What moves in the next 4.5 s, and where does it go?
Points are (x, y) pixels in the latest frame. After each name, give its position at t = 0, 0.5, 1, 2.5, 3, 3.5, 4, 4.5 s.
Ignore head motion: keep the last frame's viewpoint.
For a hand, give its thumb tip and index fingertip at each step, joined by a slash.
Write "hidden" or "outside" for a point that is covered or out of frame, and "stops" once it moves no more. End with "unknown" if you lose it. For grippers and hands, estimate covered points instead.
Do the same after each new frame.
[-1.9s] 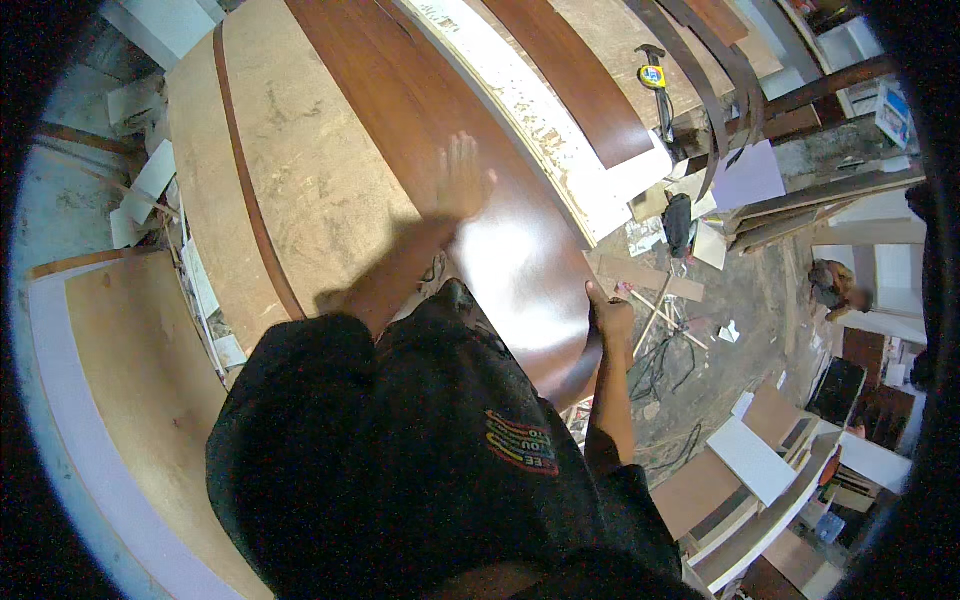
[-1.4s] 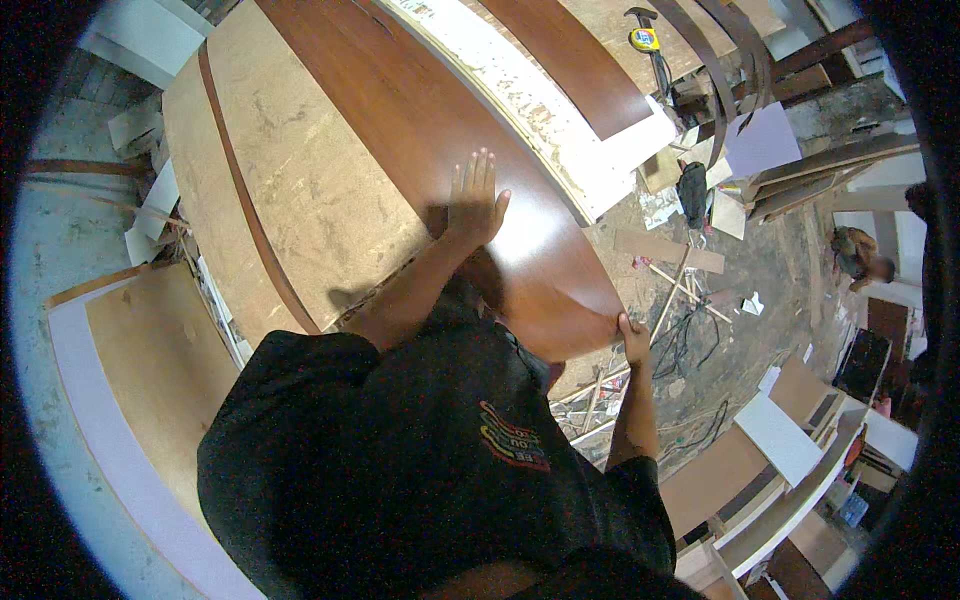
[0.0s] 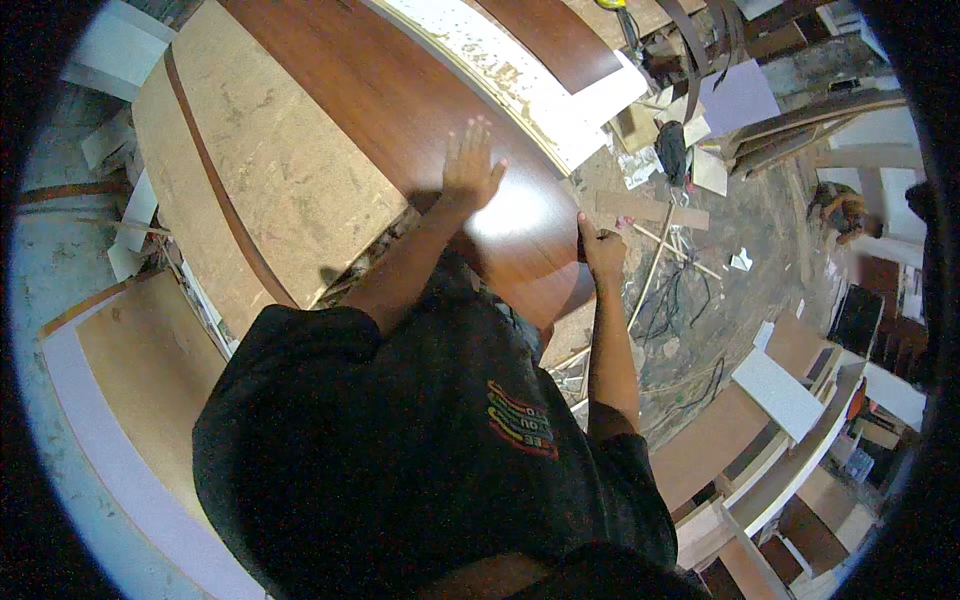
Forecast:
wide brown wood-grain laminate sheet: (438, 132) (420, 117) (413, 119) (349, 57) (320, 37) (285, 12) (242, 0) (251, 52)
left hand: (501, 160)/(485, 125) (483, 127)/(464, 97) (488, 126)/(466, 93) (324, 140)/(312, 122) (312, 149)/(287, 137) (308, 147)/(290, 137) (329, 151)/(294, 139) (286, 161)/(262, 161)
right hand: (580, 218)/(593, 247) (601, 281)/(589, 281) (566, 318)/(563, 308) (435, 146)/(435, 158) (411, 127)/(413, 125) (337, 87)/(344, 83) (273, 43)/(280, 37) (340, 120)/(340, 128)

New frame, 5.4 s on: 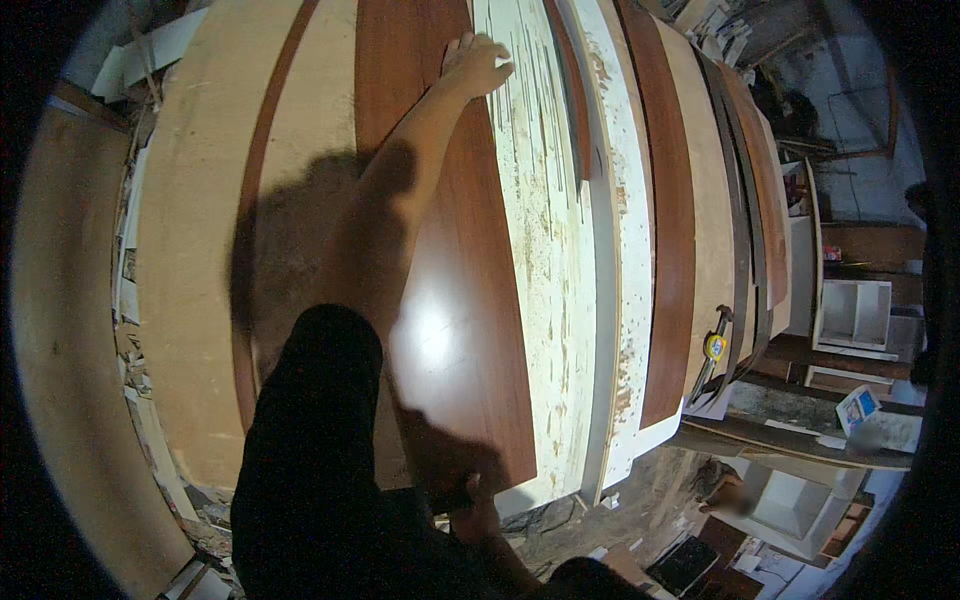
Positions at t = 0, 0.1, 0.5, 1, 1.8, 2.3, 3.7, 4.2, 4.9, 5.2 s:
wide brown wood-grain laminate sheet: (427, 180) (451, 216) (410, 122) (414, 142) (494, 411) (477, 443) (501, 500) (529, 513) (541, 518) (516, 477)
narrow brown laminate strip: (571, 75) (571, 75) (578, 77) outside (204, 378) (221, 348) stops
left hand: (509, 68)/(503, 55) (537, 62)/(526, 55) (582, 58)/(564, 56) outside (220, 417)/(231, 423) (366, 451)/(342, 424) (458, 500)/(457, 460) (490, 592)/(496, 567) (524, 548)/(530, 520) (501, 490)/(495, 467)
right hand: (471, 475)/(455, 465) (464, 479)/(452, 471) (457, 481)/(437, 487) (463, 462)/(439, 454) (513, 553)/(494, 537) outside/(510, 597) (540, 545)/(534, 545) (569, 533)/(573, 511) (536, 562)/(527, 559) (518, 554)/(512, 551)

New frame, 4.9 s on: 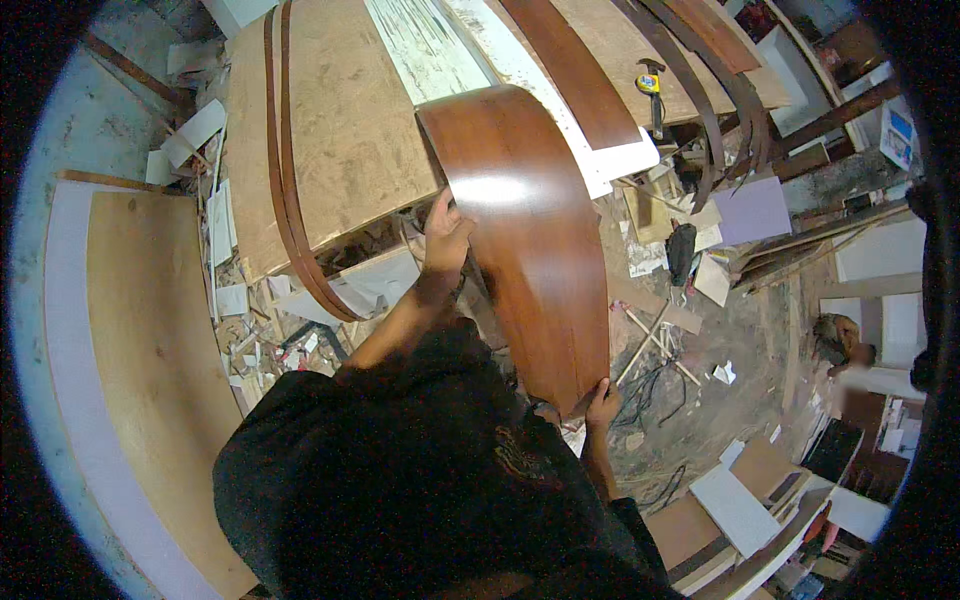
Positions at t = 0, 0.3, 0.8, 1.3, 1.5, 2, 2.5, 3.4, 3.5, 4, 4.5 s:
wide brown wood-grain laminate sheet: (540, 255) (522, 248) (504, 262) (516, 258) (518, 243) (524, 242) (516, 223) (487, 170) (487, 164) (475, 145) (464, 132)
left hand: (476, 218)/(464, 182) (481, 224)/(468, 206) (480, 206)/(436, 182) (486, 206)/(435, 176) (489, 204)/(448, 175) (490, 199)/(474, 174) (478, 172)/(462, 146) (434, 81)/(420, 67) (432, 76)/(418, 61) (441, 94)/(428, 74) (454, 127)/(443, 107)
right hand: (604, 378)/(601, 386) (594, 388)/(593, 396) (576, 381)/(579, 384) (547, 416)/(561, 410) (574, 454)/(570, 441) (581, 477)/(579, 468) (578, 455)/(555, 461) (545, 358)/(534, 348) (540, 353)/(529, 343) (524, 284)/(500, 275) (497, 243)/(487, 234)

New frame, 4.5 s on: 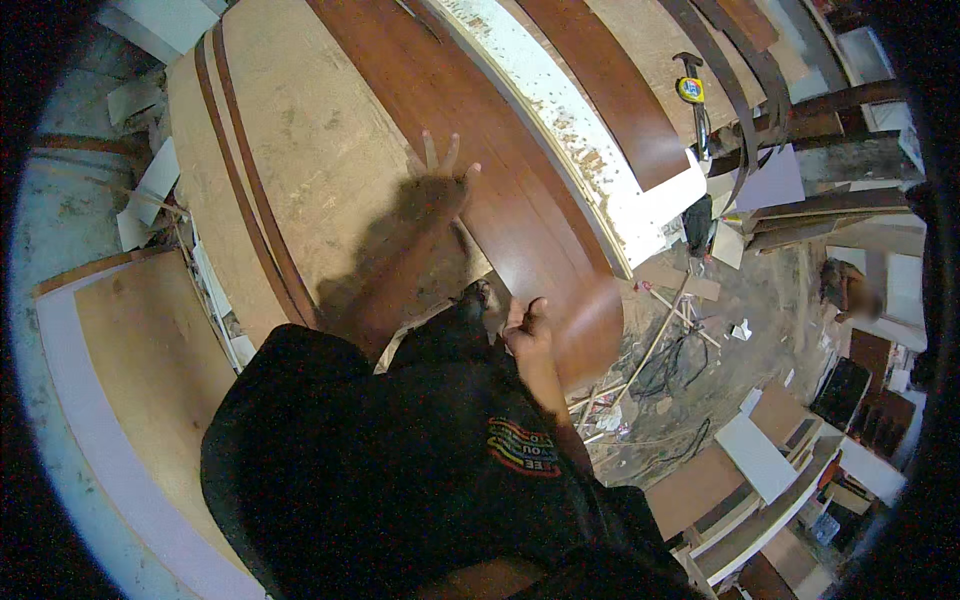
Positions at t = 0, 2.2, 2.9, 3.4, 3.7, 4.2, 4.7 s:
wide brown wood-grain laminate sheet: (487, 172) (485, 171) (495, 186) (526, 227) (540, 259) (536, 236) (509, 191)
left hand: (473, 168)/(453, 139) (488, 219)/(457, 182) (477, 184)/(443, 156) (461, 171)/(429, 145) (453, 152)/(418, 125) (423, 103)/(373, 87) (506, 234)/(455, 214)
right hand: (545, 301)/(531, 290) (537, 302)/(527, 302) (568, 369)/(566, 363) (607, 422)/(609, 411) (628, 444)/(622, 433) (608, 411)/(600, 403) (566, 341)/(550, 335)

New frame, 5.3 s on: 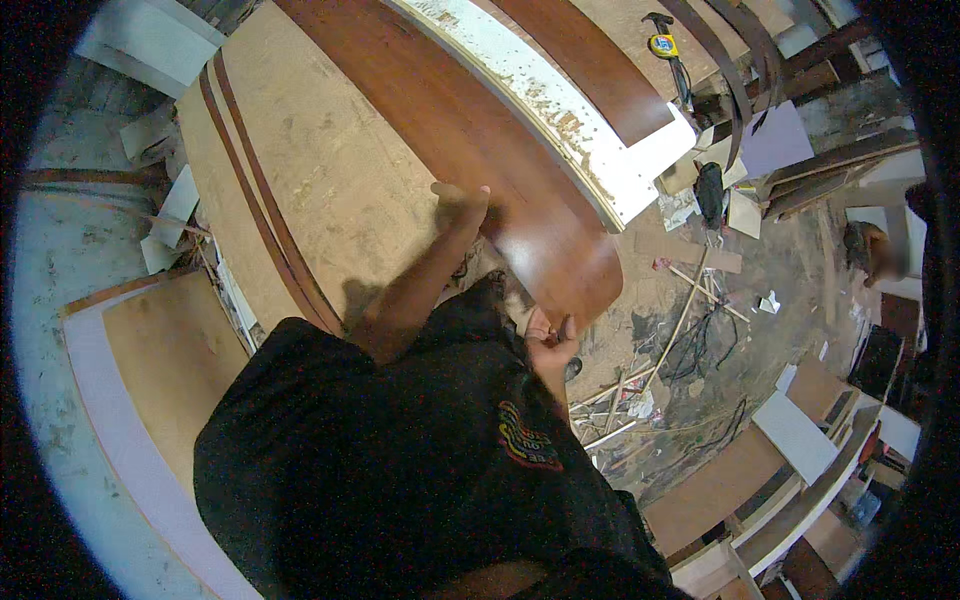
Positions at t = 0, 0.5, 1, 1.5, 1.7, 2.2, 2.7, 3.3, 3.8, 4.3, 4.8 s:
wide brown wood-grain laminate sheet: (480, 157) (520, 201) (547, 232) (561, 256) (551, 243) (517, 198) (477, 150) (429, 104) (397, 66) (376, 38) (327, 12)
left hand: (485, 191)/(446, 186) (478, 184)/(438, 182) (474, 180)/(432, 178) (476, 180)/(437, 176) (477, 175)/(426, 172) (455, 157)/(437, 147) (399, 200)/(365, 183) (405, 211)/(367, 191) (407, 219)/(368, 194) (413, 220)/(374, 195) (418, 223)/(376, 199)
right hand: (576, 315)/(560, 302) (613, 377)/(606, 366) (670, 451)/(667, 425) (672, 428)/(675, 410) (664, 417)/(670, 404) (645, 372)/(650, 357) (590, 294)/(594, 291) (522, 209)/(532, 219) (466, 131)/(464, 141) (420, 82)/(424, 87) (349, 53)/(361, 54)

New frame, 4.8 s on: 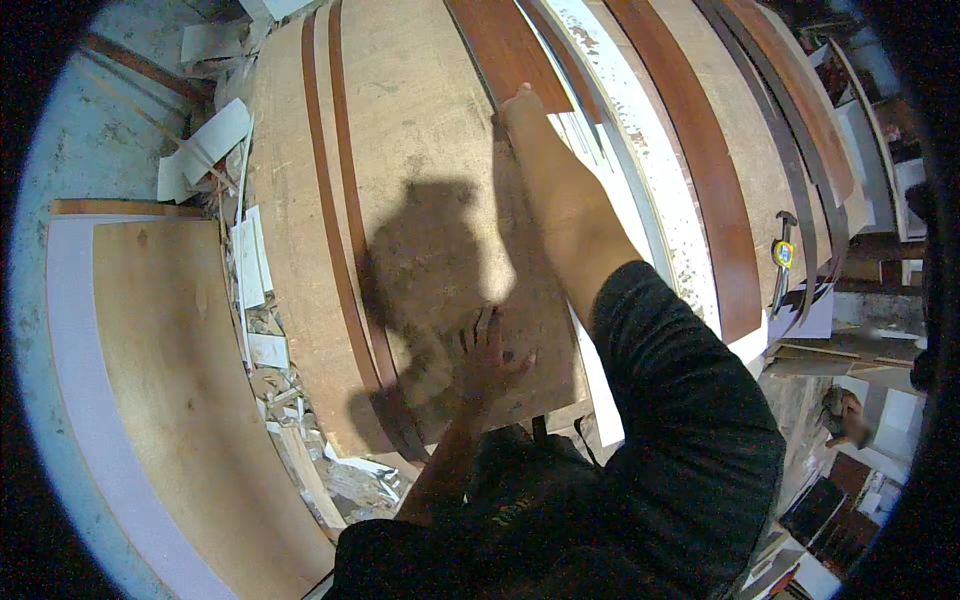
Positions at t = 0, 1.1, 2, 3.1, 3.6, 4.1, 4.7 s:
wide brown wood-grain laminate sheet: (492, 30) (453, 105) (480, 137) (605, 351) (588, 329) (609, 410) (587, 386)
narrow brown laminate strip: (566, 60) (557, 47) outside (386, 349) (496, 503) stops
left hand: (531, 357)/(495, 311) (561, 48)/(541, 56) outside (400, 412)/(398, 411) (516, 412)/(492, 405) (568, 363)/(566, 361) (574, 389)/(566, 378)
right hand: (496, 94)/(505, 99) (527, 260)/(523, 278) (525, 269)/(526, 265) (656, 490)/(640, 481) (654, 530)/(644, 522) (633, 537)/(636, 534) (619, 531)/(619, 530)

